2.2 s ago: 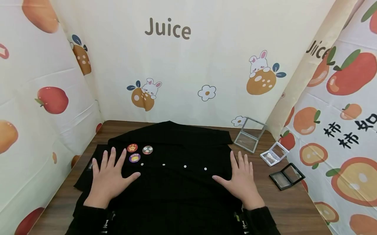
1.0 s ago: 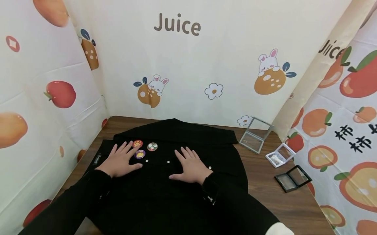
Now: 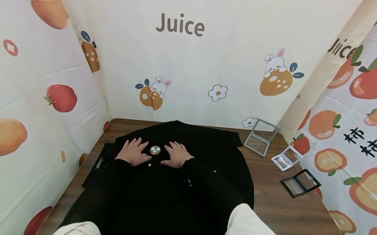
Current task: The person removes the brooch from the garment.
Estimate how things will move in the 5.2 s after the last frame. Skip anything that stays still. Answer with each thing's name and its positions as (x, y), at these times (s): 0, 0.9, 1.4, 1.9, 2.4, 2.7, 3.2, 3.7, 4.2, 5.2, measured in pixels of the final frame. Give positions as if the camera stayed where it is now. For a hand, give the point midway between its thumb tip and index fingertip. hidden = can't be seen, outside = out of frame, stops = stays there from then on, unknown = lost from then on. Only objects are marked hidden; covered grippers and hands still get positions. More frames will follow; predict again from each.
purple and yellow round brooch: (142, 158) (142, 158) (142, 158) (141, 157) (142, 154) (143, 152) stops
right hand: (162, 155) (160, 154) (145, 161) (145, 160) (145, 158) (145, 155) (141, 159) stops

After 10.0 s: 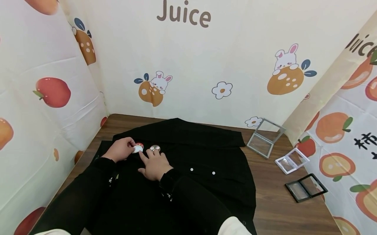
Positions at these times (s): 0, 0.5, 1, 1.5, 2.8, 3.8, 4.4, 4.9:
purple and yellow round brooch: (138, 149) (134, 149) (133, 148) (146, 149) (189, 160) (190, 163) stops
left hand: (133, 148) (130, 148) (129, 145) (141, 148) (183, 162) (185, 163) stops
right hand: (136, 162) (136, 162) (137, 163) (150, 158) (192, 159) (190, 165) stops

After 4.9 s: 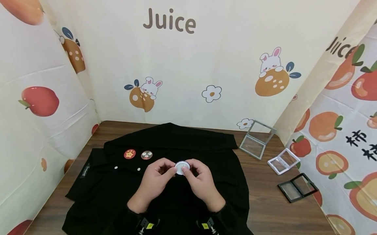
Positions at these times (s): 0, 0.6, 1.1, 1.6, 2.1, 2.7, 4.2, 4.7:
purple and yellow round brooch: (183, 168) (181, 169) (182, 168) (180, 169) (178, 170) (179, 172) (202, 160) (219, 153)
left hand: (176, 169) (175, 169) (175, 169) (174, 169) (173, 170) (176, 172) (162, 190) unknown
right hand: (182, 169) (180, 170) (181, 169) (180, 171) (178, 171) (179, 173) (200, 162) (218, 155)

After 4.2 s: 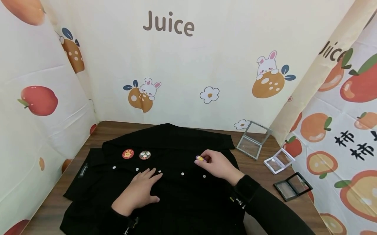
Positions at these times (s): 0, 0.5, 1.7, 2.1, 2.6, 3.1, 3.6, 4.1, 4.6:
purple and yellow round brooch: (200, 159) (216, 152) (247, 143) (246, 146) stops
right hand: (198, 162) (216, 154) (249, 144) (250, 147) (250, 147) (237, 139) (191, 144) (162, 155) (139, 155)

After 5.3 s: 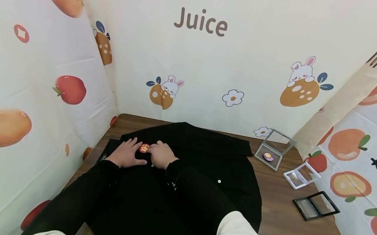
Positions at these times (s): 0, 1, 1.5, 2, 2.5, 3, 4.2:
red round brooch with yellow star: (144, 148) (145, 143) stops

